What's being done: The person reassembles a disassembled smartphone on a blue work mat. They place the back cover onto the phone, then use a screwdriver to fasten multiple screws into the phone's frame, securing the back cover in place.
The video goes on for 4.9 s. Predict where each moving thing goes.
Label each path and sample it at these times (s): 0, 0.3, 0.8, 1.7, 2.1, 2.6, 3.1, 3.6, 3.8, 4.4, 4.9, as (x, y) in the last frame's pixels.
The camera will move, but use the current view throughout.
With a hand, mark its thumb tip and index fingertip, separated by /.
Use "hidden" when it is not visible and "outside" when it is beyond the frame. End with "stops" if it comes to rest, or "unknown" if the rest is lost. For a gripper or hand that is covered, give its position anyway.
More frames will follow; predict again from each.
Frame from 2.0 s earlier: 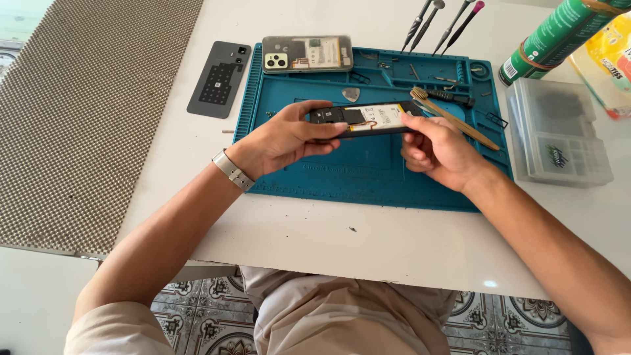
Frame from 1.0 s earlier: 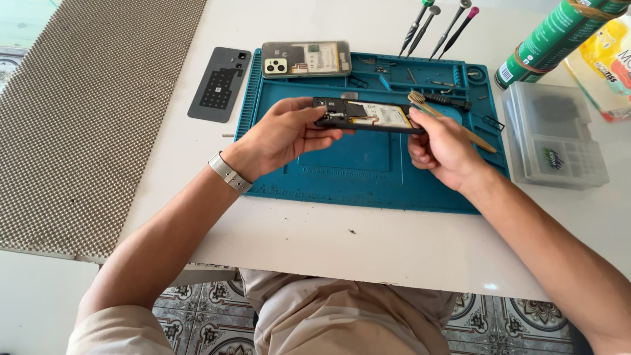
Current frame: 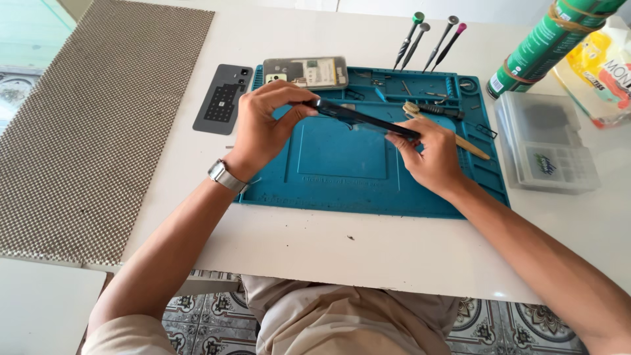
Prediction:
opened black smartphone with exposed battery: (365, 119) (364, 132) (358, 141) (353, 152) (353, 150) (353, 151) (347, 154) (343, 154) (341, 152) (350, 152) (356, 146)
left hand: (313, 109)/(315, 97) (326, 132)/(334, 129) (335, 151)/(336, 142) (344, 159)/(338, 146) (350, 164)/(343, 155) (348, 163)/(340, 153) (358, 179)/(358, 168) (353, 168)/(355, 157) (353, 168)/(352, 156) (353, 176)/(353, 157) (334, 163)/(325, 150)
right hand: (388, 137)/(391, 131) (402, 137)/(394, 122) (397, 155)/(394, 129) (374, 167)/(376, 149) (368, 168)/(371, 153) (382, 172)/(385, 155) (372, 181)/(376, 165) (373, 183)/(378, 160) (378, 175)/(379, 161) (390, 167)/(388, 152) (384, 164)/(385, 145)

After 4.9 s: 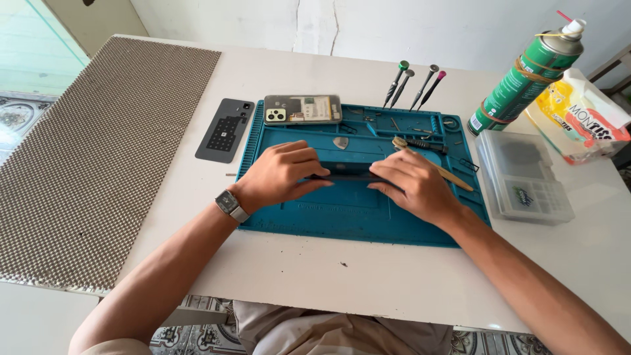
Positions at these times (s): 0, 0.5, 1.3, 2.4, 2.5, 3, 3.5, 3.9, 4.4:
opened black smartphone with exposed battery: (347, 172) (357, 165) (356, 170) (351, 175) (351, 175) (357, 178) (359, 167) (349, 168) (350, 166)
left hand: (328, 187)/(319, 175) (331, 181)/(331, 157) (320, 165)/(320, 156) (329, 180)/(325, 170) (329, 181)/(324, 169) (333, 183)/(329, 171) (322, 164)/(334, 154) (316, 163)/(336, 158) (324, 164)/(324, 144)
right hand: (373, 189)/(374, 171) (380, 167)/(381, 159) (369, 186)/(366, 170) (371, 188)/(366, 177) (370, 188)/(367, 177) (369, 190)/(373, 177) (376, 178)/(379, 158) (370, 174)/(355, 163) (367, 174)/(364, 156)

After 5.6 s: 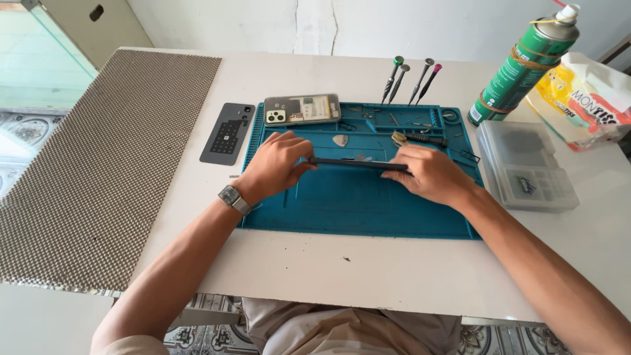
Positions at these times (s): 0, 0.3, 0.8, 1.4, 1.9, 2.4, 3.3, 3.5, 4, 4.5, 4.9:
opened black smartphone with exposed battery: (357, 165) (349, 173) (351, 179) (351, 180) (352, 182) (351, 182) (348, 181) (349, 181) (348, 187) stops
left hand: (315, 168)/(306, 163) (305, 172)/(305, 164) (298, 180)/(316, 162) (329, 218)/(340, 168) (331, 211)/(337, 149) (338, 207)/(325, 192) (326, 198)/(323, 158) (327, 201)/(323, 166) (323, 207)/(323, 170) (325, 208)/(324, 170) (328, 209)/(327, 173)
right hand: (385, 178)/(388, 166) (380, 195)/(373, 166) (383, 205)/(374, 170) (372, 208)/(376, 172) (377, 194)/(386, 180) (383, 194)/(390, 180) (388, 199)/(390, 165) (396, 207)/(393, 164) (387, 216)/(395, 175) stops

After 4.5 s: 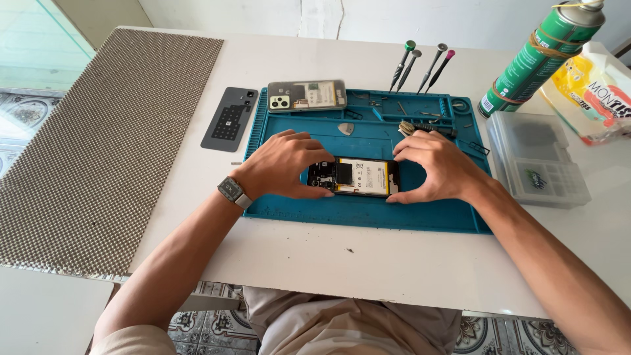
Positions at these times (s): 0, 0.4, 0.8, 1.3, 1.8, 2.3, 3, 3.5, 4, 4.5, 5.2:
black precision screwdriver: (431, 128) (431, 128) (431, 128) (431, 128) (431, 128) (429, 126) (420, 129) (405, 123) (396, 130) (395, 131) (307, 99)
left hand: (330, 197)/(330, 158) (333, 198)/(332, 161) (330, 198)/(330, 162) (326, 204)/(346, 150) (334, 200)/(344, 141) (282, 124)/(282, 120) (282, 129)/(282, 123) (282, 133)/(281, 125) (252, 137)/(274, 133) (253, 143)/(283, 144) (264, 141)/(271, 142)
right hand: (393, 203)/(399, 164) (392, 202)/(399, 162) (392, 202)/(399, 162) (432, 131)/(435, 133) (444, 132)/(450, 130) (441, 133)/(444, 127) (429, 120)/(445, 105) (398, 144)/(418, 104) (391, 151)/(407, 110) (389, 150)/(403, 113) (312, 113)/(315, 77)

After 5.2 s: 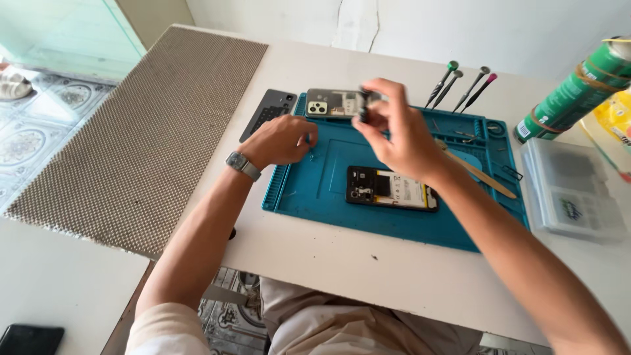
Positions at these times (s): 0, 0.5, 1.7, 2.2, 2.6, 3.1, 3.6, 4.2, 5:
black precision screwdriver: (363, 108) (318, 125) (353, 93) (358, 92) (357, 93) (356, 92) (364, 87) (367, 141) (354, 149)
left hand: (304, 144)/(310, 145) (307, 146)/(306, 146) (338, 139)/(334, 129) (338, 134)/(333, 130) (337, 131)/(326, 134) (338, 132)/(326, 131) (338, 152)/(332, 147) (339, 167)/(330, 163) (338, 166)/(331, 162)
right hand: (358, 122)/(368, 89) (315, 139)/(318, 108) (348, 102)/(369, 68) (351, 100)/(374, 66) (348, 99)/(373, 67) (346, 97)/(374, 68) (356, 95)/(382, 59) (358, 150)/(380, 121) (357, 153)/(363, 134)

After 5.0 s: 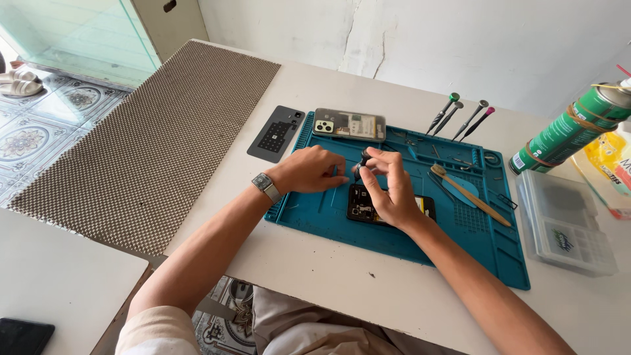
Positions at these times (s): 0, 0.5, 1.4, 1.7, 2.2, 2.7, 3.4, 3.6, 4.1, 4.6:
black precision screwdriver: (361, 166) (362, 170) (360, 172) (361, 172) (366, 168) (378, 160) (361, 172) (357, 172) (354, 174) (349, 175)
left hand: (345, 181)/(337, 177) (338, 161)/(330, 157) (317, 160)/(317, 157) (318, 158)/(317, 155) (318, 159)/(315, 157) (304, 165)/(313, 162) stops
right hand: (364, 169)/(371, 152) (366, 171)/(369, 160) (362, 180)/(368, 168) (362, 182)/(369, 170) (360, 178)/(374, 162) (373, 160)/(394, 144) (358, 174)/(358, 169) (356, 175)/(355, 169) (355, 177)/(352, 170) (350, 178)/(347, 171)

